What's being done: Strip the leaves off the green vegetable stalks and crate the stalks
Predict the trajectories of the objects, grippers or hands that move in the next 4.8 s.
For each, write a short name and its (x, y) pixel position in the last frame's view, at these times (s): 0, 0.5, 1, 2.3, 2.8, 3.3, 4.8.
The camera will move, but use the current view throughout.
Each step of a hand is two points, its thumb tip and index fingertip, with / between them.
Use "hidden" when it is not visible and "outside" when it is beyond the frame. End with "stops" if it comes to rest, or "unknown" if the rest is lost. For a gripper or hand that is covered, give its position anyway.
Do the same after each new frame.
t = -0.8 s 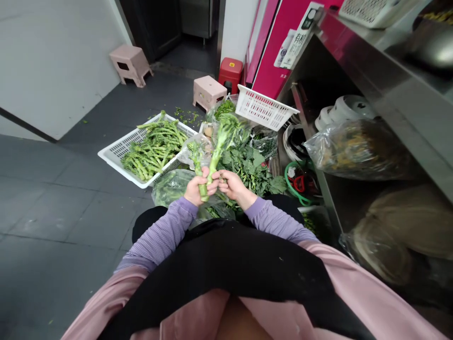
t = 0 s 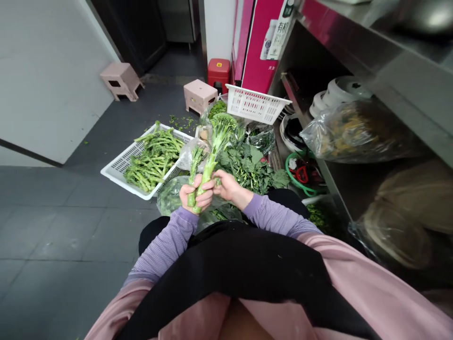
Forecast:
thick broccolini stalk with large floret: (213, 158) (219, 163) (231, 163) (231, 163) (232, 168) hidden hidden
thin broccolini stalk: (194, 173) (199, 173) (206, 176) (207, 179) (218, 173) (230, 172) (214, 169)
left hand: (196, 184)/(199, 186) (203, 191)/(204, 190) (218, 201)/(213, 195) (219, 203)/(214, 199) (217, 212)/(213, 207) (148, 165)/(149, 166) (214, 176)/(220, 180)
right hand: (213, 168)/(216, 170) (231, 142)/(235, 146) (241, 147)/(244, 148) (241, 145)/(243, 154) (225, 170)/(226, 170) (229, 175)/(228, 172) (224, 164)/(223, 163)

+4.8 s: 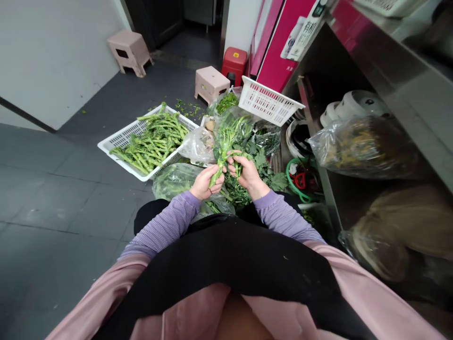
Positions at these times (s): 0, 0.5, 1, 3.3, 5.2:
left hand: (220, 166)/(225, 172) (219, 169)/(216, 163) (223, 168)/(223, 170) (198, 192)/(198, 193) unknown
right hand: (233, 157)/(231, 155) (224, 163)/(227, 168) (230, 158)/(232, 157) (306, 202)/(309, 201) (306, 195)/(308, 188)

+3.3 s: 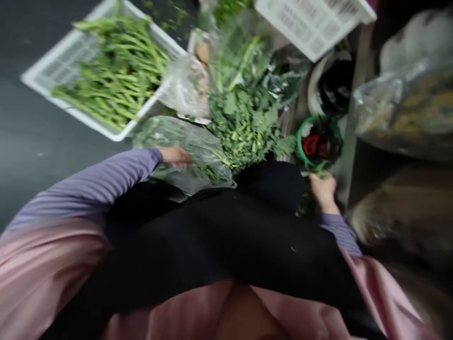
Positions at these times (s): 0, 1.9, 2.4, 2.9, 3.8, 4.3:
broccolini stalk with small floret: hidden hidden hidden hidden (262, 143) (226, 111)
long leafy broccolini stalk: hidden hidden hidden hidden (251, 130) (200, 97)
right hand: (308, 174)/(311, 173) (309, 165)/(313, 157) (305, 145)/(302, 139) (227, 180)/(230, 183) (285, 133)/(279, 134) (241, 95)/(244, 109)

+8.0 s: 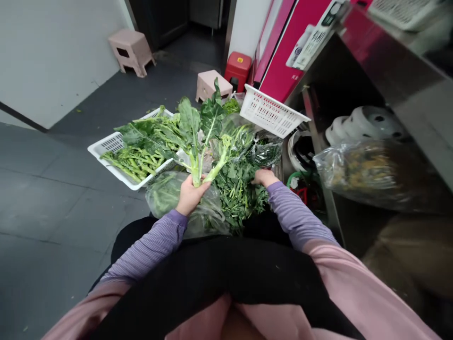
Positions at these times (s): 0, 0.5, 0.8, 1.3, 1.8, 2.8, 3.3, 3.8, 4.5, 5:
broccolini stalk with small floret: (220, 162) (217, 167) (211, 171) (214, 172) (220, 174) hidden hidden hidden hidden hidden
long leafy broccolini stalk: (195, 159) (191, 164) (189, 167) (194, 166) (192, 168) (223, 176) (199, 172) (224, 173) (221, 180) (223, 182)
left hand: (212, 182)/(206, 178) (213, 186)/(206, 180) (205, 185)/(205, 183) (208, 190)/(206, 184) (215, 192)/(210, 185) (230, 196)/(224, 195) (208, 173)/(209, 180) (220, 187)/(224, 189) (219, 189)/(224, 189) (226, 195)/(225, 196)
right hand: (247, 180)/(254, 179) (227, 177)/(229, 182) (233, 175)/(241, 174) (219, 177)/(226, 178) (222, 169)/(228, 176) (236, 169)/(234, 176) (226, 189)/(227, 189) (234, 157)/(234, 163) (238, 168)/(236, 184) (237, 172)/(238, 183)

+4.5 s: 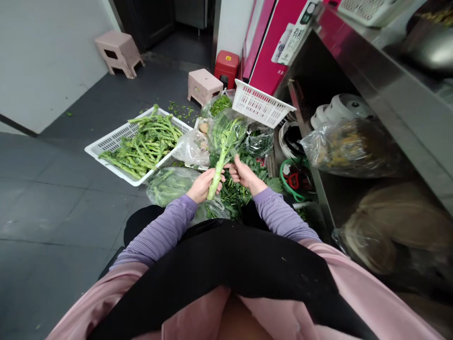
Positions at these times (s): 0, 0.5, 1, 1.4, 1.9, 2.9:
left hand: (219, 171)/(223, 172) (225, 175)/(224, 178) (210, 165)/(216, 170) (214, 167)/(218, 174) (217, 170)/(221, 179) (218, 177)/(213, 171)
right hand: (234, 153)/(233, 169) (233, 155)/(235, 166) (231, 163)/(237, 168) (223, 160)/(225, 167) (231, 149)/(232, 155) (224, 147)/(227, 154)

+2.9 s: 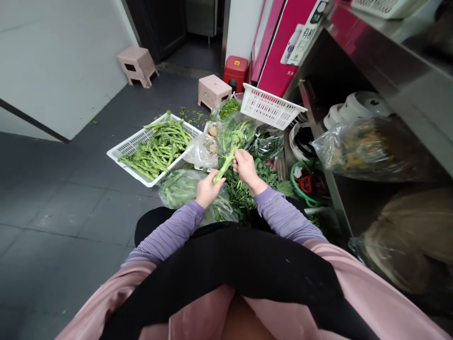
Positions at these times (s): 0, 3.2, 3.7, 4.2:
pale curved broccolini stalk: hidden (217, 193) (226, 204) (243, 224)
right hand: (231, 149)/(234, 156) (270, 181)/(271, 175) (240, 194)/(238, 191) (231, 194)/(236, 205)

